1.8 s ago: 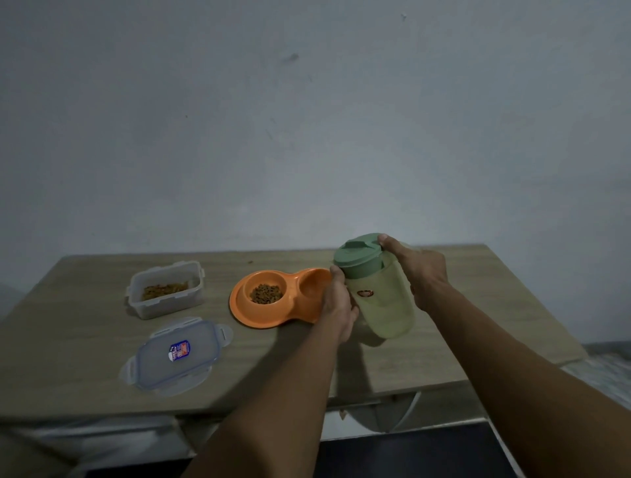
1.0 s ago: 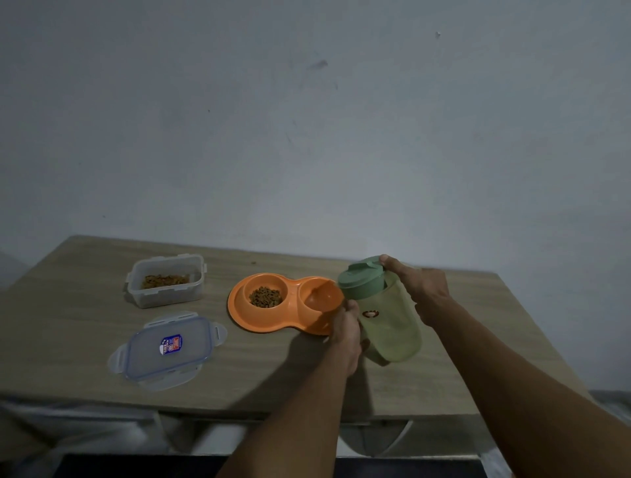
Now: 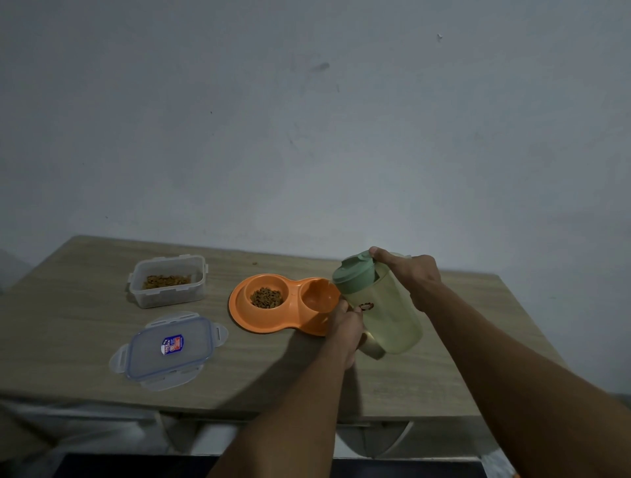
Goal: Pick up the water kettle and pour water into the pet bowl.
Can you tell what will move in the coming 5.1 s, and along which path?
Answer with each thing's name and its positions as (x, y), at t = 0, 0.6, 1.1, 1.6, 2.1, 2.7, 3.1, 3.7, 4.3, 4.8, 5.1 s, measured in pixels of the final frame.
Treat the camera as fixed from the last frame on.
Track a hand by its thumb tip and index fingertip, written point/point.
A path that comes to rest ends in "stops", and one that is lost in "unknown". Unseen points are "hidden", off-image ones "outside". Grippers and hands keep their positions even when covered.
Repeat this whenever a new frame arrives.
translucent pitcher with green lid: (379, 304) (378, 305) (382, 304) (382, 304) (383, 302) (385, 302) (388, 300) (390, 297) (389, 296) (386, 297) (383, 295)
left hand: (358, 311)/(364, 295) (357, 311)/(361, 295) (364, 310)/(367, 295) (362, 312)/(370, 299) (361, 313)/(370, 302) (363, 312)/(370, 299) (366, 313)/(375, 298) (365, 306)/(375, 295) (363, 307)/(376, 297) (366, 306)/(377, 298) (364, 302)/(363, 284)
right hand: (371, 246)/(399, 266) (366, 247)/(395, 267) (368, 246)/(397, 266) (369, 246)/(398, 265) (369, 247)/(399, 266) (369, 246)/(401, 263) (372, 244)/(404, 261) (373, 240)/(405, 257) (372, 240)/(405, 257) (377, 240)/(404, 261) (389, 234)/(406, 261)

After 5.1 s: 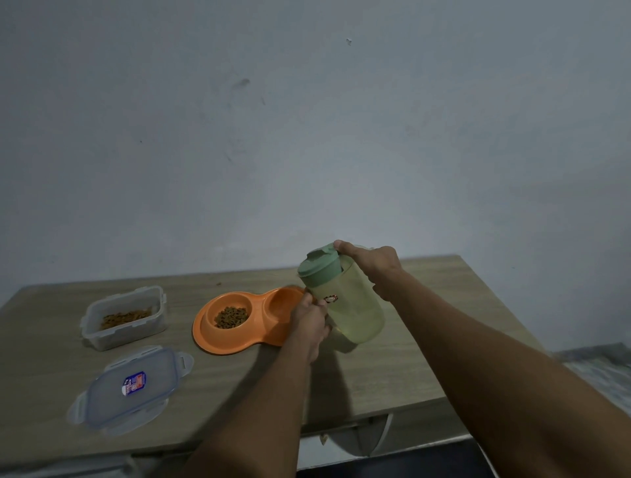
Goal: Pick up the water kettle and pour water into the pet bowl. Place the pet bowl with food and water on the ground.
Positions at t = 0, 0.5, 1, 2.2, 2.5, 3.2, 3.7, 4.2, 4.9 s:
translucent pitcher with green lid: (341, 295) (357, 278) (389, 277) stops
orange double pet bowl: (257, 318) (257, 318) (257, 318) (257, 318) (257, 318) (259, 317) (262, 319) (286, 325) (482, 436)
left hand: (324, 305)/(322, 287) (335, 282)/(345, 262) (367, 281)/(374, 264) (329, 304)/(331, 312) (249, 310)/(246, 318) (213, 311)/(201, 326) (216, 314)/(206, 327) (243, 312)/(228, 323) (422, 397)/(397, 403)
right hand: (331, 236)/(359, 258) (394, 238)/(384, 257) (428, 264)/(422, 267) (399, 317)/(395, 325) (336, 301)/(345, 313) (304, 300)/(324, 305) (305, 308)/(321, 314) (335, 317)/(356, 326) (567, 460)/outside

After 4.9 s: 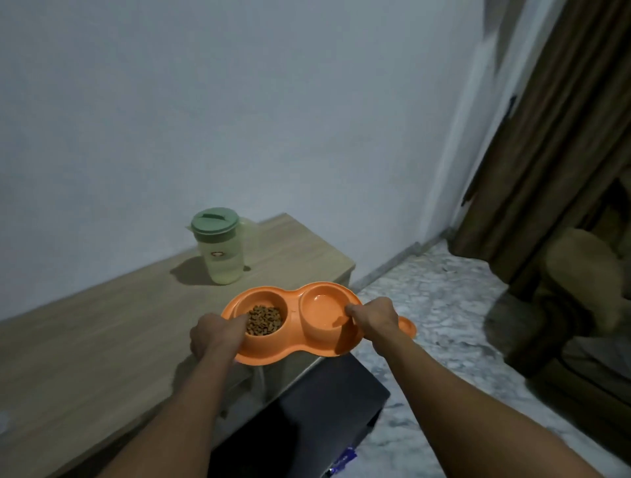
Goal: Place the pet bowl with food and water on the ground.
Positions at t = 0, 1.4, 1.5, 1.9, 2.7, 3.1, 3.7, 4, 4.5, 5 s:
orange double pet bowl: (294, 321) (479, 215) (476, 212) (467, 214) (407, 279) (384, 303) (373, 310) stops
left hand: (247, 317)/(233, 332) (451, 208)/(445, 214) (449, 207)/(444, 213) (449, 218)/(446, 228) (395, 285)/(384, 291) (374, 307)/(366, 315) (363, 316)/(362, 324) (363, 318)/(362, 326) (363, 317)/(358, 329) (381, 324)/(372, 334)
right hand: (342, 308)/(357, 315) (508, 213)/(514, 219) (502, 208)/(507, 213) (482, 206)/(487, 207) (418, 271)/(420, 271) (393, 293)/(394, 294) (381, 300)/(384, 302) (381, 301)/(383, 302) (380, 300)/(386, 304) (400, 312)/(403, 313)

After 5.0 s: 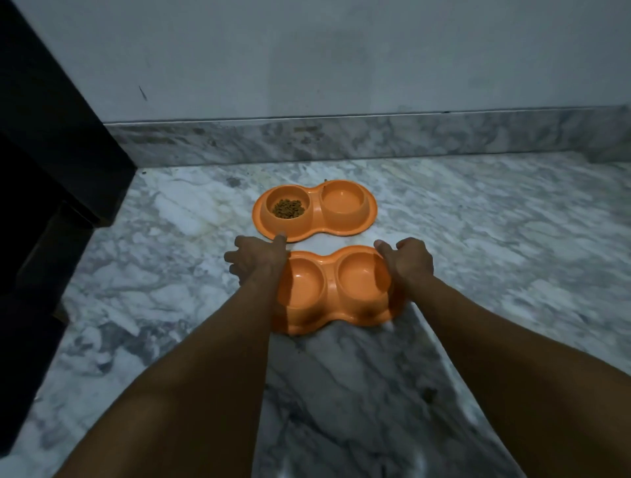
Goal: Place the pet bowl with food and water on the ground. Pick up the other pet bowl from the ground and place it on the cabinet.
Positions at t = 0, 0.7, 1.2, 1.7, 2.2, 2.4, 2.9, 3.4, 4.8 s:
orange double pet bowl: (332, 289) (332, 286) (335, 168) hidden hidden hidden hidden hidden hidden
left hand: (281, 233)/(244, 244) (280, 288)/(269, 300) (204, 125)/(177, 175) unknown
right hand: (379, 239)/(396, 251) (388, 275)/(399, 262) (464, 124)/(468, 121) unknown

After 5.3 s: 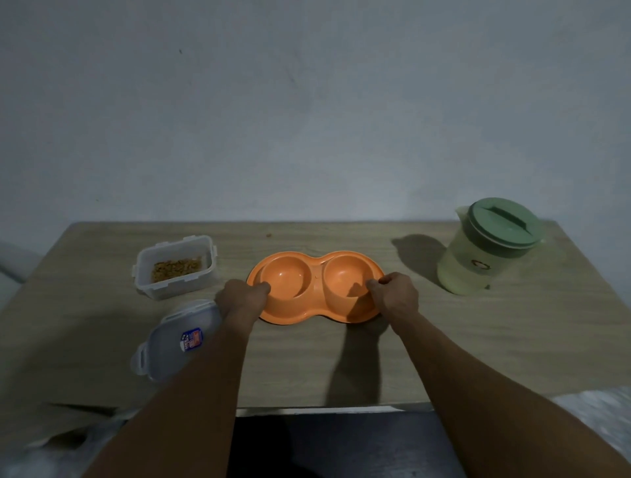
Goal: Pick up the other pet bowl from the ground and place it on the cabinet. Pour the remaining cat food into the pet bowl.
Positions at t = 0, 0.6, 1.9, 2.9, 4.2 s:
clear plastic cat food container: (175, 267) (175, 267) (294, 227) (316, 247) (314, 244)
left hand: (268, 286)/(257, 299) (158, 265)/(153, 272) (256, 241)/(255, 243) (277, 319)/(265, 270) (274, 319)/(258, 275)
right hand: (368, 278)/(379, 282) (274, 250)/(286, 250) (310, 211)/(316, 226) (318, 231)/(338, 241) (306, 234)/(335, 229)

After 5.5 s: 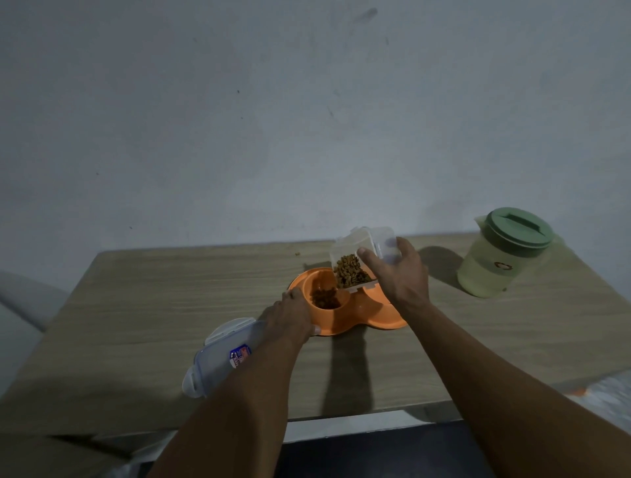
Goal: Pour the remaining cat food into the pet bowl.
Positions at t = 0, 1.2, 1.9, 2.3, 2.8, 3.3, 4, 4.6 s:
clear plastic cat food container: (365, 258) (367, 258) (377, 259) (369, 271) (344, 270) (266, 267) (215, 285) (217, 282)
left hand: (319, 330)/(295, 291) (319, 329)/(294, 292) (310, 322)/(297, 291) (319, 248)/(325, 271) (308, 258)/(305, 268) (226, 260)/(229, 270) (178, 289)/(184, 295) (169, 269)/(171, 278)
right hand: (361, 247)/(383, 242) (361, 246)/(384, 242) (392, 243)/(399, 262) (398, 246)/(386, 267) (379, 251)/(368, 275) (305, 263)/(297, 272) (252, 274)/(247, 276) (264, 264)/(262, 272)

